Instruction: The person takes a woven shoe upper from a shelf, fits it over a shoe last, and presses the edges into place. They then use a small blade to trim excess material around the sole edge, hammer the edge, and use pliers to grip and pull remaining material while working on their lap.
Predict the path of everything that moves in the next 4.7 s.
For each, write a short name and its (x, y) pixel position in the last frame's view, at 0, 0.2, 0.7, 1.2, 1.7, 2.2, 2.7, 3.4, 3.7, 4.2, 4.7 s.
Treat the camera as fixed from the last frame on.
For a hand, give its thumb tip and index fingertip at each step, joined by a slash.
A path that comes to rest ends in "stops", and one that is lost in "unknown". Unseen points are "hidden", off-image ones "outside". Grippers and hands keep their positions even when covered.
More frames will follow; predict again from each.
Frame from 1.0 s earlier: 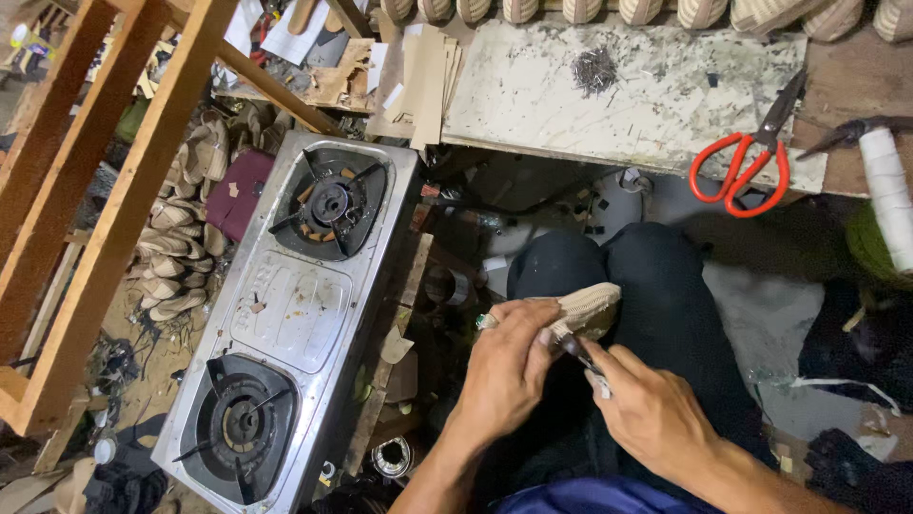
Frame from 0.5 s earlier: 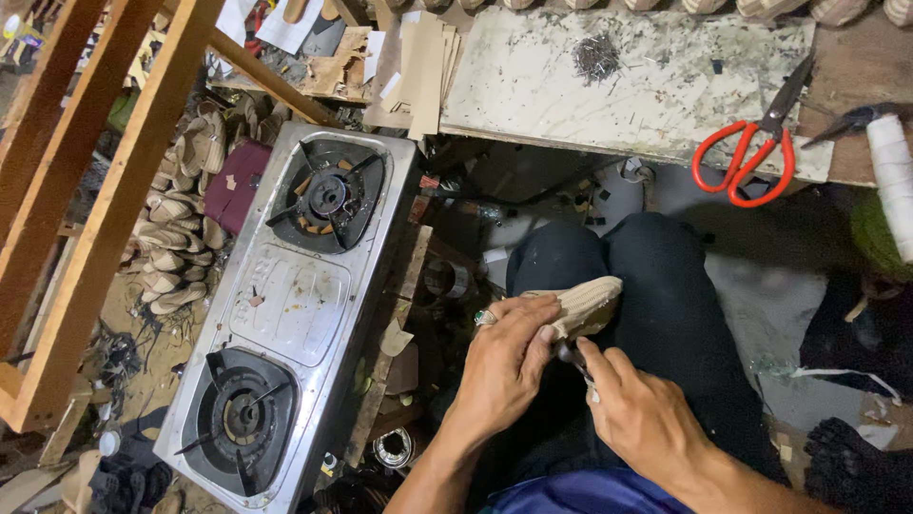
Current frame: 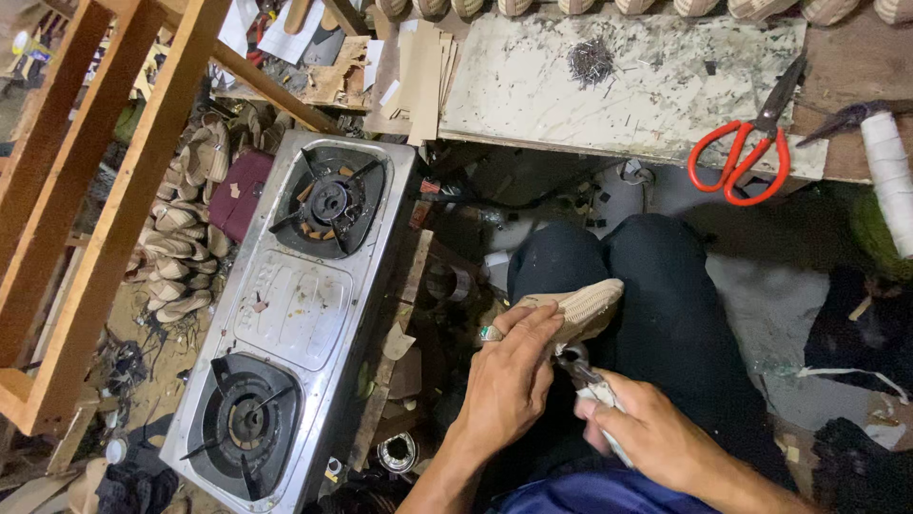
woven beige shoe on a last: (565, 313) (567, 313) (566, 311) (567, 309) (604, 296) (613, 287) stops
pliers with white-wrapped handles: (593, 391) (572, 429) (592, 395) (581, 379) (658, 456) (667, 458) stops
hammer with white-wrapped handle: (885, 150) (885, 150) (885, 150) (885, 150) (885, 150) (885, 150) (885, 150) (859, 141) (696, 353) (672, 388) (646, 317)
left hand: (541, 362)/(557, 317) (546, 347)/(558, 310) (545, 354)/(560, 317) (537, 350)/(552, 318) (517, 295)/(531, 279) (559, 324)/(554, 277) (560, 328)/(557, 293) (559, 319)/(543, 273) (564, 319)/(553, 273) (558, 323)/(537, 264) (564, 321)/(537, 264)
right hand: (584, 407)/(579, 412) (565, 435)/(570, 428) (592, 400)/(579, 402) (581, 397)/(586, 394) (671, 476)/(668, 452) (640, 435)/(626, 401) (681, 334)/(693, 304) (783, 198)/(795, 192) (659, 372)/(659, 356) (633, 384)/(624, 324) (629, 358)/(628, 311)

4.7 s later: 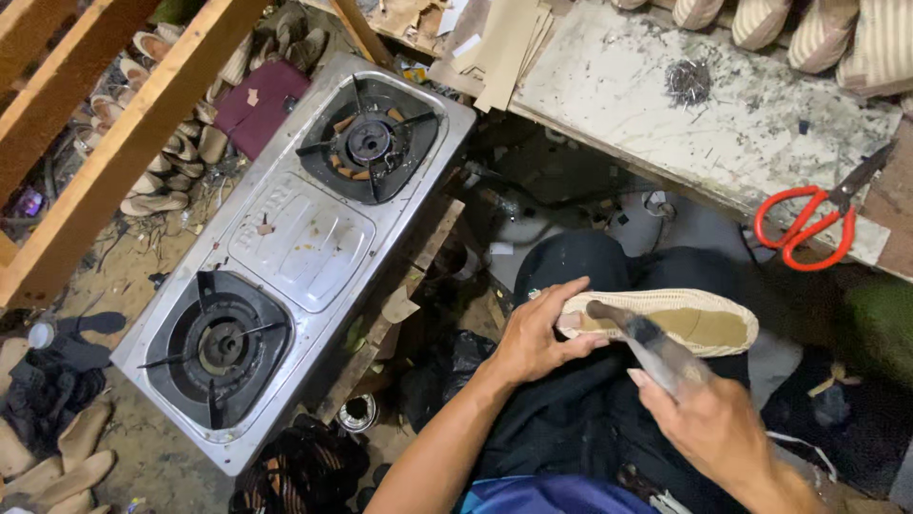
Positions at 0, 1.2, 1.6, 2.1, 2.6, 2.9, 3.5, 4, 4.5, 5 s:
woven beige shoe on a last: (658, 320) (667, 317) (668, 314) (669, 315) (666, 315) (669, 314) (678, 313) stops
hammer with white-wrapped handle: (668, 360) (649, 353) (640, 372) (654, 350) (700, 400) (697, 374) (727, 383) (729, 379) stops
left hand: (594, 344)/(582, 280) (600, 336)/(594, 277) (606, 329)/(592, 278) (603, 333)/(587, 279) (608, 341)/(583, 282) (607, 344)/(593, 288) (641, 342)/(645, 280) stops
right hand: (646, 395)/(656, 350) (634, 378)/(656, 355) (634, 386)/(653, 355) (632, 386)/(646, 354) (662, 398)/(683, 385) (674, 388)/(699, 366) (699, 405)/(719, 406) (696, 393)/(719, 376) (702, 389)/(721, 370) (699, 390)/(714, 377)

